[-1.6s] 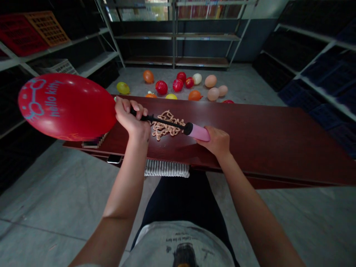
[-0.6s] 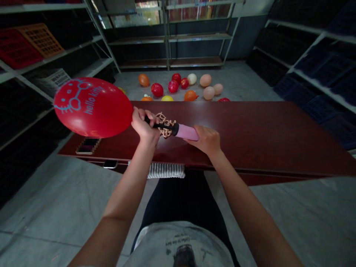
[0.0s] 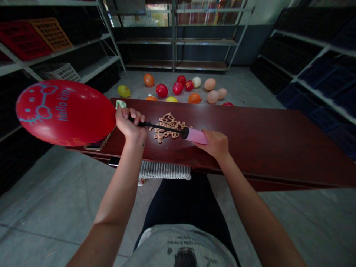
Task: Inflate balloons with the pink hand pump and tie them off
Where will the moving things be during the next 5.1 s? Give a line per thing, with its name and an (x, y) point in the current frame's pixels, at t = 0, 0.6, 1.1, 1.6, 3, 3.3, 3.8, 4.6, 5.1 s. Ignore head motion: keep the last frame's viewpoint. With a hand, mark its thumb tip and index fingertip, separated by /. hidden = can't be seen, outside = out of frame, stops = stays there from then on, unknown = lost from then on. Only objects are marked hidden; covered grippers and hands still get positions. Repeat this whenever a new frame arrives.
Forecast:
red Hello Kitty balloon: (67, 113) (126, 90) (128, 98) (76, 104) (123, 89) (96, 102) (86, 101) (134, 87) (108, 107)
pink hand pump: (194, 135) (200, 130) (196, 130) (192, 134) (197, 131) (194, 133) (195, 132) (199, 129) (193, 134)
left hand: (121, 106)/(125, 117) (166, 97)/(172, 111) (165, 101)/(170, 115) (127, 103)/(130, 115) (164, 100)/(170, 114) (140, 101)/(150, 116) (135, 98)/(141, 113) (171, 100)/(176, 114) (150, 107)/(153, 117)

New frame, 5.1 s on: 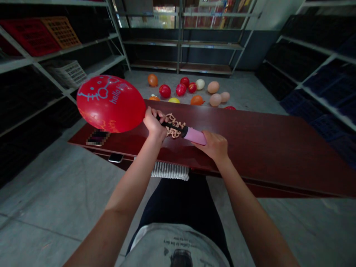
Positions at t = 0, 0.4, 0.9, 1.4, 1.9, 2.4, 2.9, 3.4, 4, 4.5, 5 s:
red Hello Kitty balloon: (111, 104) (68, 81) (94, 60) (128, 74) (78, 99) (57, 68) (126, 59) (110, 64) (50, 83) (83, 65) (134, 62)
pink hand pump: (192, 135) (191, 134) (189, 125) (190, 125) (178, 131) (183, 129) (192, 123) (187, 124) (181, 130) (189, 126) (193, 122)
left hand: (152, 106)/(154, 116) (126, 89)/(128, 103) (145, 74)/(150, 94) (167, 92)/(170, 105) (130, 103)/(134, 113) (108, 83)/(115, 97) (161, 77)/(164, 95) (158, 90)/(162, 103) (108, 90)/(112, 103) (113, 59)/(123, 81) (172, 81)/(174, 100)
right hand: (192, 142)/(203, 135) (192, 140)/(200, 132) (187, 133)/(195, 128) (187, 132)/(196, 127) (185, 138)/(187, 128) (186, 137)/(189, 127) (191, 132)/(196, 123) (188, 133)/(193, 125) (186, 136)/(190, 127) (187, 136)/(193, 126) (190, 131)/(197, 124)

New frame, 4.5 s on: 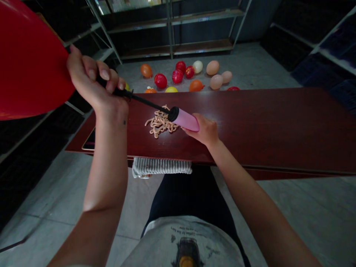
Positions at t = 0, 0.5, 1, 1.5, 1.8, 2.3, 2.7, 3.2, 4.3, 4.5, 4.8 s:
red Hello Kitty balloon: (29, 63) (96, 49) (74, 76) (38, 103) (25, 90) (105, 55) (88, 76) (41, 109) (120, 96) (115, 100) (88, 109)
pink hand pump: (183, 119) (187, 112) (177, 119) (173, 127) (179, 121) (187, 113) (179, 115) (174, 125) (191, 120) (189, 123) (196, 132)
left hand: (71, 50)/(90, 77) (154, 67)/(160, 90) (133, 89)/(136, 100) (103, 101)/(103, 109) (99, 88)/(103, 99) (155, 76)/(161, 92) (144, 86)/(146, 97) (106, 102)/(106, 110) (159, 94)/(163, 104) (154, 99)/(158, 109) (136, 106)/(139, 116)
right hand: (184, 128)/(190, 117) (186, 123)/(194, 114) (183, 126)/(189, 117) (182, 131)/(186, 122) (184, 128)/(189, 119) (188, 122)/(196, 114) (185, 124)/(191, 115) (182, 131)/(187, 120) (197, 127)/(203, 119) (196, 130)/(201, 120) (204, 137)/(209, 127)

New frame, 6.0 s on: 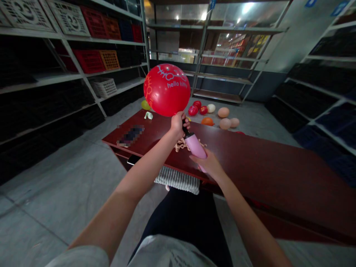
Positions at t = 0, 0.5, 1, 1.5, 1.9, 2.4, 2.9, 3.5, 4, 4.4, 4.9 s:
red Hello Kitty balloon: (167, 90) (129, 95) (134, 77) (168, 93) (150, 96) (129, 97) (148, 97) (152, 106) (119, 100) (129, 94) (172, 101)
pink hand pump: (194, 145) (196, 139) (207, 139) (208, 139) (202, 139) (200, 142) (206, 140) (200, 140) (197, 143) (201, 143) (204, 139)
left hand: (185, 112)/(182, 118) (165, 106)/(166, 114) (163, 90)/(165, 102) (190, 111)/(193, 122) (180, 112)/(183, 121) (152, 101)/(154, 110) (175, 99)/(177, 112) (183, 117)/(183, 124) (157, 112)/(157, 118) (160, 107)/(160, 113) (192, 116)/(190, 122)
right hand: (190, 155)/(195, 151) (201, 148)/(205, 140) (207, 148)/(211, 141) (207, 148)/(212, 140) (204, 149)/(208, 140) (202, 150)/(205, 142) (204, 149)/(208, 142) (202, 149)/(207, 143) (199, 151)/(203, 145) (203, 150)/(207, 145) (206, 147)/(210, 143)

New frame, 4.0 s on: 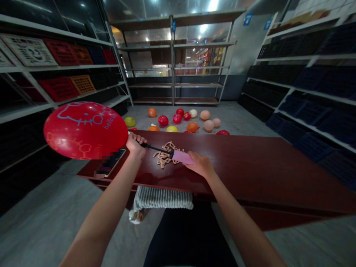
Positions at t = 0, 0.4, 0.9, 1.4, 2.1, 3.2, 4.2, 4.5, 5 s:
red Hello Kitty balloon: (86, 131) (97, 122) (147, 120) (129, 127) (94, 125) (125, 126) (104, 123) (137, 118) (112, 134)
pink hand pump: (180, 156) (184, 155) (186, 149) (181, 153) (180, 154) (183, 152) (185, 152) (187, 150) (181, 154)
left hand: (133, 133)/(134, 140) (136, 127)/(136, 134) (170, 129)/(169, 136) (160, 133)/(160, 140) (134, 127)/(132, 133) (160, 131)/(160, 138) (138, 122)/(142, 132) (163, 130)/(165, 138) (154, 139)/(155, 145)
right hand: (185, 163)/(187, 155) (188, 161)/(190, 154) (191, 157)/(194, 152) (187, 160)/(190, 153) (185, 162)/(189, 154) (186, 160)/(191, 152) (189, 159)/(193, 151) (189, 158)/(194, 151) (185, 161)/(189, 153)

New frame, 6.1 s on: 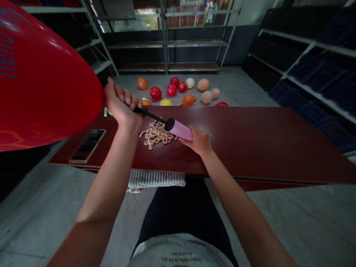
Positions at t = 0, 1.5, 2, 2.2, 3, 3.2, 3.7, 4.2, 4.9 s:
red Hello Kitty balloon: (44, 82) (4, 82) (114, 64) (121, 64) outside outside (75, 47) (81, 81) outside
pink hand pump: (179, 129) (174, 133) (182, 123) (182, 122) (170, 137) (170, 135) (180, 126) (175, 126) (171, 134)
left hand: (110, 80)/(119, 99) (78, 89)/(88, 107) (149, 78)/(153, 96) (156, 83)/(158, 101) (92, 105)/(93, 118) (83, 93)/(88, 111) (144, 78)/(148, 96) (145, 93)/(147, 107) (90, 87)/(94, 102)

